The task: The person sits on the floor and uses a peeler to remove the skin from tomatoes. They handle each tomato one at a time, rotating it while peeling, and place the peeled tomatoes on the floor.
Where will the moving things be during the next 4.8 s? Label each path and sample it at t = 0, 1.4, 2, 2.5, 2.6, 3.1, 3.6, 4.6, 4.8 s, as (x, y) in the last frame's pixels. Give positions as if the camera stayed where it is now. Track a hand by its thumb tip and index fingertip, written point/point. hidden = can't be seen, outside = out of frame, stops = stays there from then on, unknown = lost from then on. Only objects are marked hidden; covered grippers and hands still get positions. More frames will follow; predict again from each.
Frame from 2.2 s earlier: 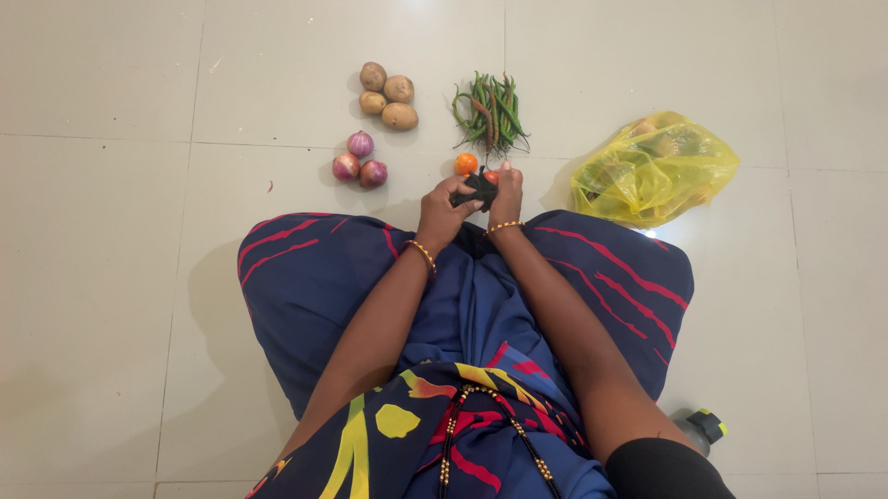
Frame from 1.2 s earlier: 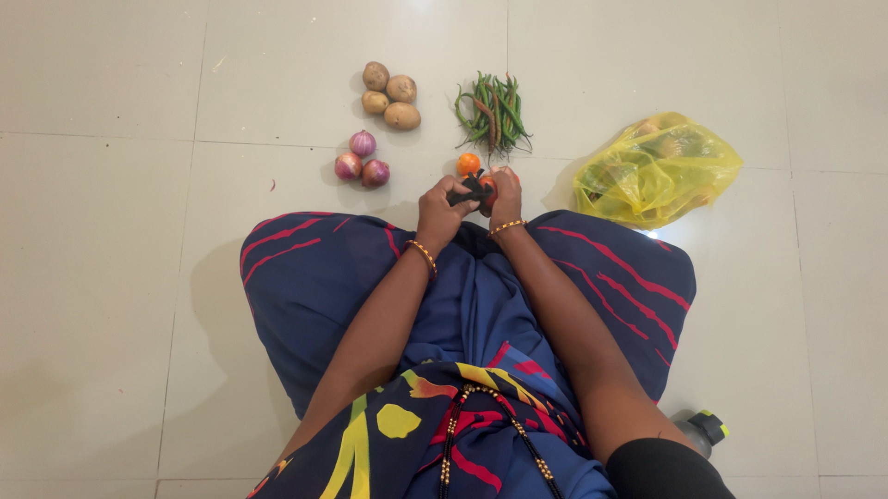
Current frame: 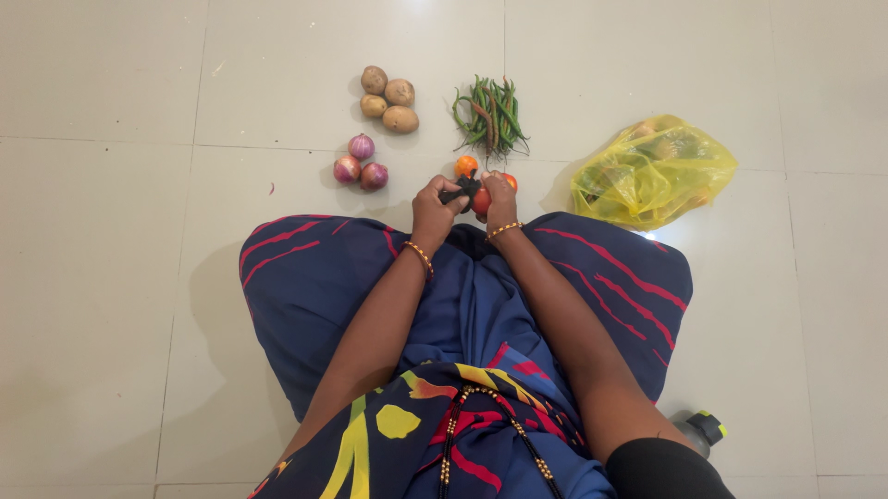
red-orange tomato: (481, 201) (479, 208) (480, 214) (482, 207) (482, 207) (474, 206) (476, 197) (489, 182) (483, 179)
small black cloth: (462, 191) (466, 192) (475, 193) (471, 186) (470, 186) (463, 184) (457, 183) (486, 200) (479, 196)
left hand: (466, 199)/(457, 194) (469, 202)/(461, 194) (478, 207)/(468, 192) (474, 194)/(463, 187) (474, 194)/(463, 188) (467, 189)/(455, 185) (463, 183)/(449, 182) (488, 214)/(480, 199) (478, 207)/(470, 192)
right hand: (487, 173)/(487, 187) (489, 172)/(480, 190) (494, 169)/(476, 184) (503, 169)/(479, 178) (504, 166)/(482, 180) (491, 172)/(477, 188) (489, 175)/(481, 182) (502, 168)/(491, 170) (494, 173)/(482, 173)

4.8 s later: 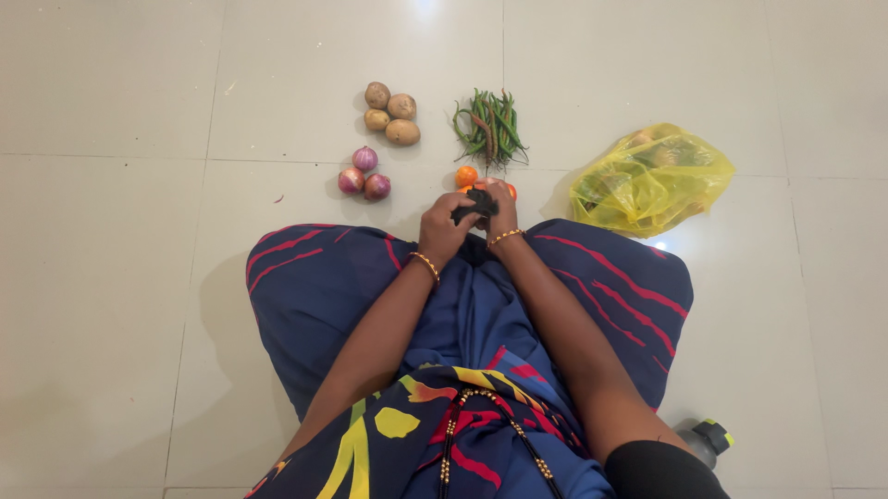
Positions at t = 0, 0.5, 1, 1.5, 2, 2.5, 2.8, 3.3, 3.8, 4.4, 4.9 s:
red-orange tomato: (481, 189) (495, 182) (500, 198) (471, 215) (471, 215) (509, 174) (483, 193) (477, 188) (454, 191) (449, 194) (448, 198)
small black cloth: (477, 205) (449, 187) (475, 187) (458, 188) (459, 187) (467, 196) (456, 189) (460, 179) (457, 172) (471, 182) (477, 198)
left hand: (477, 216)/(468, 202) (440, 194)/(437, 178) (471, 197)/(461, 159) (454, 196)/(453, 180) (454, 195)/(455, 178) (463, 204)/(460, 187) (461, 196)/(454, 186) (456, 189)/(457, 174) (479, 197)/(460, 182) (469, 202)/(461, 179) (467, 204)/(458, 179)
right hand: (492, 182)/(481, 183) (508, 178)/(500, 162) (483, 207)/(497, 177) (454, 222)/(470, 197) (451, 224)/(467, 197) (488, 183)/(515, 156) (465, 197)/(488, 174) (467, 192)/(482, 169) (480, 191)/(485, 171) (466, 197)/(465, 180) (468, 205)/(473, 193)

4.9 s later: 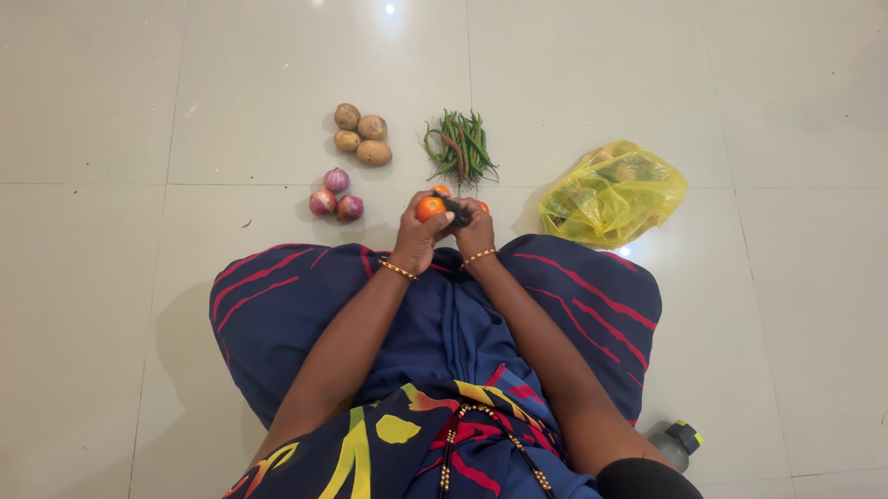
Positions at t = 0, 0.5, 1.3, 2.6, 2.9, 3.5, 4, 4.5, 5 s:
red-orange tomato: (430, 211) (390, 196) (403, 197) (408, 198) (407, 199) (410, 196) stops
small black cloth: (457, 211) (407, 188) (420, 189) (424, 189) (424, 190) (428, 186) stops
left hand: (448, 215)/(439, 192) (410, 190)/(390, 179) (425, 194)/(407, 181) (428, 196)/(412, 181) (427, 196)/(412, 182) (432, 198)/(416, 180) stops
right hand: (447, 218)/(451, 207) (423, 266)/(438, 263) (447, 255)/(459, 232) (442, 282)/(448, 283) (454, 253)/(475, 257) (477, 253)/(485, 255) (490, 255)/(496, 259) (447, 273)/(448, 272) (444, 273)/(443, 272)

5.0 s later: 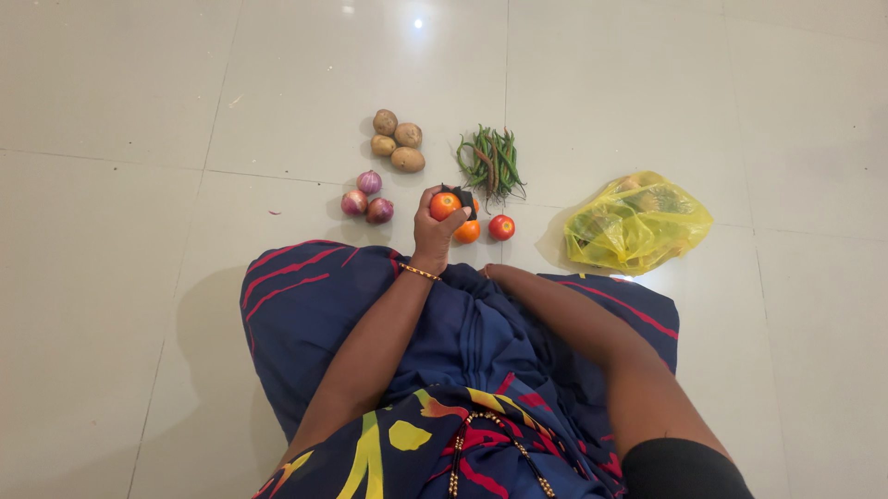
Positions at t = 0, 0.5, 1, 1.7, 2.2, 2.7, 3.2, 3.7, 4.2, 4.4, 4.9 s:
red-orange tomato: (444, 207) (445, 211) (451, 212) (457, 210) (469, 208) (478, 226) (468, 222) (473, 219) (465, 212) (468, 213) (444, 218)
small black cloth: (462, 198) (462, 203) (469, 204) (475, 204) (482, 200) (493, 208) (489, 211) (481, 202) (477, 198) (478, 203) (465, 213)
left hand: (468, 211)/(453, 190) (467, 214)/(452, 195) (474, 216)/(459, 197) (481, 216)/(465, 196) (492, 215)/(469, 191) (494, 237)/(473, 201) (486, 237)/(476, 206) (490, 230)/(474, 203) (476, 223)/(465, 198) (479, 225)/(469, 197) (453, 229)/(437, 210)
right hand: (462, 286)/(460, 285) (477, 286)/(474, 283) (484, 283)/(479, 279) (460, 295)/(458, 295) (496, 214)/(486, 214) (492, 208)/(495, 200) (488, 215)/(486, 197) (492, 209)/(487, 194) (485, 211)/(482, 196) (489, 208)/(483, 194) (467, 230)/(462, 201)

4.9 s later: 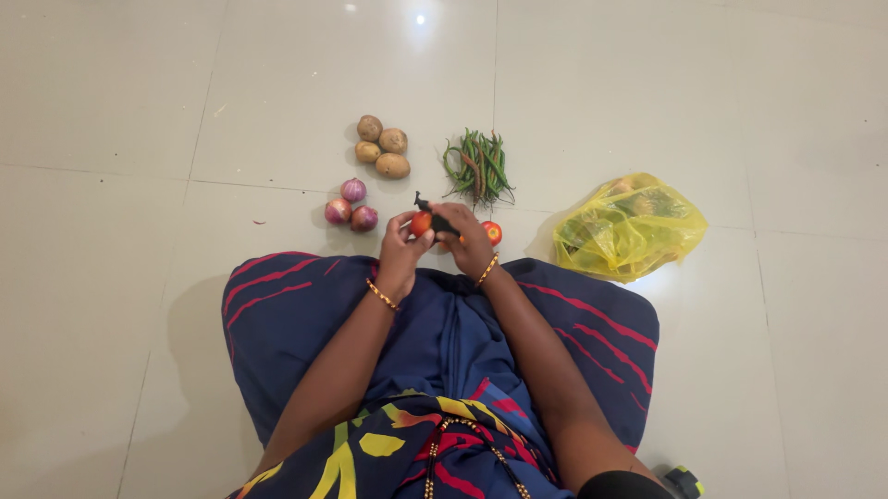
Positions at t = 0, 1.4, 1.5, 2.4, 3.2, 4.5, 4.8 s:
red-orange tomato: (422, 223) (436, 223) (434, 224) (443, 228) (439, 220) stops
small black cloth: (438, 219) (451, 212) (446, 213) (466, 221) (452, 214) (456, 220) (464, 216)
left hand: (430, 234)/(416, 214) (444, 231)/(435, 212) (441, 229)/(433, 213) (452, 237)/(450, 218) (445, 227)/(436, 208) (436, 216)/(432, 211) (443, 221)/(440, 207)
right hand: (441, 236)/(434, 207) (449, 226)/(454, 200) (447, 232)/(449, 201) (459, 228)/(463, 219) (453, 225)/(456, 200) (458, 232)/(460, 214) (463, 227)/(465, 209)

